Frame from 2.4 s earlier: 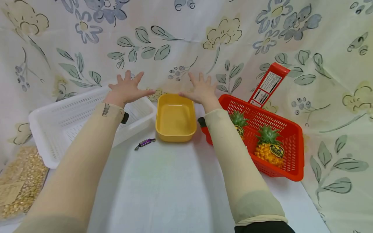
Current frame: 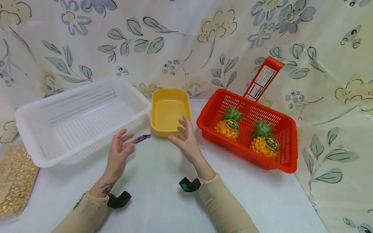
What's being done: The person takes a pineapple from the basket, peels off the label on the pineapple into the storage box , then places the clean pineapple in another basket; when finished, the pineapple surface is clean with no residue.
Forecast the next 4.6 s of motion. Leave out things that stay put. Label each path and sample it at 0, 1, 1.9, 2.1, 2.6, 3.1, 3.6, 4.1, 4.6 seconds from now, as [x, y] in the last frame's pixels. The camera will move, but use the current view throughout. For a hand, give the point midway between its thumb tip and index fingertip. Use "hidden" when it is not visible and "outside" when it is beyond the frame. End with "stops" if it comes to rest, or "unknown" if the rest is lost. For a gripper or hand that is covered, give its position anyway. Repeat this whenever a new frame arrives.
left hand: [130, 138] [99, 143] [85, 142] stops
right hand: [175, 125] [174, 127] [177, 126] [185, 125] [227, 111] [258, 93] [264, 104] [262, 120] [257, 135]

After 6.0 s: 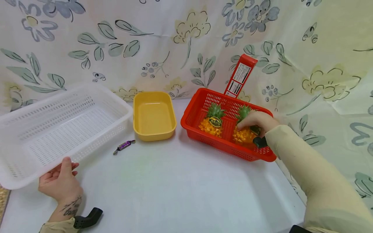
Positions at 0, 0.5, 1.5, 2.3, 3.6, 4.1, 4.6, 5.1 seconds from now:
small pineapple: [245, 129] [242, 113] [165, 135] [150, 169] [153, 174] [153, 174] [150, 171] [150, 171]
oval sticker label: [255, 130] [254, 114] hidden hidden hidden hidden [161, 159] [161, 159]
left hand: [59, 155] [59, 155] [58, 155] [59, 156] [118, 165] [125, 171] stops
right hand: [240, 124] [239, 107] [162, 131] [150, 169] [149, 176] [148, 177] [173, 155] [168, 168]

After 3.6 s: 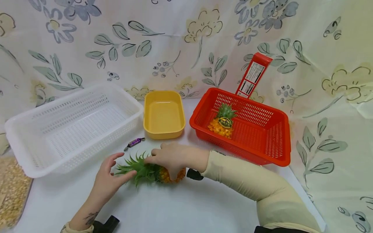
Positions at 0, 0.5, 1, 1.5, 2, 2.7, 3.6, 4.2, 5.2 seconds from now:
small pineapple: [160, 172] [160, 172] [158, 169] [158, 169] [160, 163] [160, 153] stops
oval sticker label: hidden hidden [168, 157] [168, 157] [168, 157] [168, 157] [168, 157] [167, 141] [166, 141]
left hand: [128, 161] [134, 168] [134, 168] [134, 167] [136, 162] [138, 152] [137, 149] stops
right hand: [156, 174] [156, 174] [181, 154] [176, 167] [177, 161] [177, 151] [178, 134] [167, 137] [167, 136]

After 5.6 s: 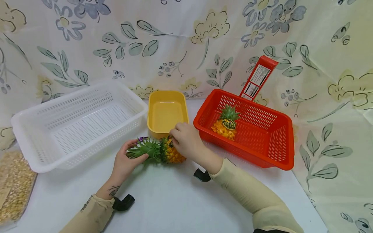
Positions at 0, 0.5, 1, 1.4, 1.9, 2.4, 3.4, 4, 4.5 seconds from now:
oval sticker label: [171, 140] [167, 145] [164, 108] [165, 116] [167, 124] [168, 131] stops
left hand: [141, 148] [141, 148] [142, 149] [142, 149] [142, 149] [142, 149] [142, 149] [140, 149] [153, 145]
right hand: [171, 137] [169, 153] [168, 115] [168, 119] [168, 124] [170, 124] [185, 124] [217, 149] [225, 148]

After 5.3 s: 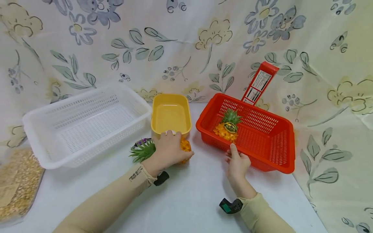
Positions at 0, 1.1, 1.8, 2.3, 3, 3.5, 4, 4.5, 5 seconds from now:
small pineapple: [168, 152] [167, 155] [154, 171] [148, 174] [149, 172] [150, 171] [148, 164] [138, 122] [125, 101]
left hand: [186, 146] [184, 159] [161, 182] [152, 189] [157, 172] [156, 176] [152, 169] [140, 124] [129, 97]

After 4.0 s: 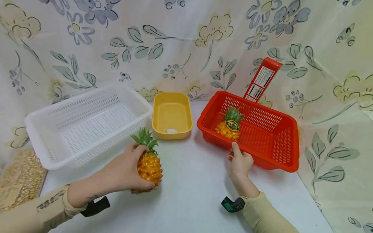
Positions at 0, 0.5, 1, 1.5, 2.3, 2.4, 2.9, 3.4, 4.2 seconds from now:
small pineapple: [147, 164] [137, 122] [123, 101] [119, 105] [121, 116] stops
left hand: [152, 169] [139, 124] [128, 96] [124, 101] [123, 85] [122, 85] [117, 123] [107, 154] [91, 148]

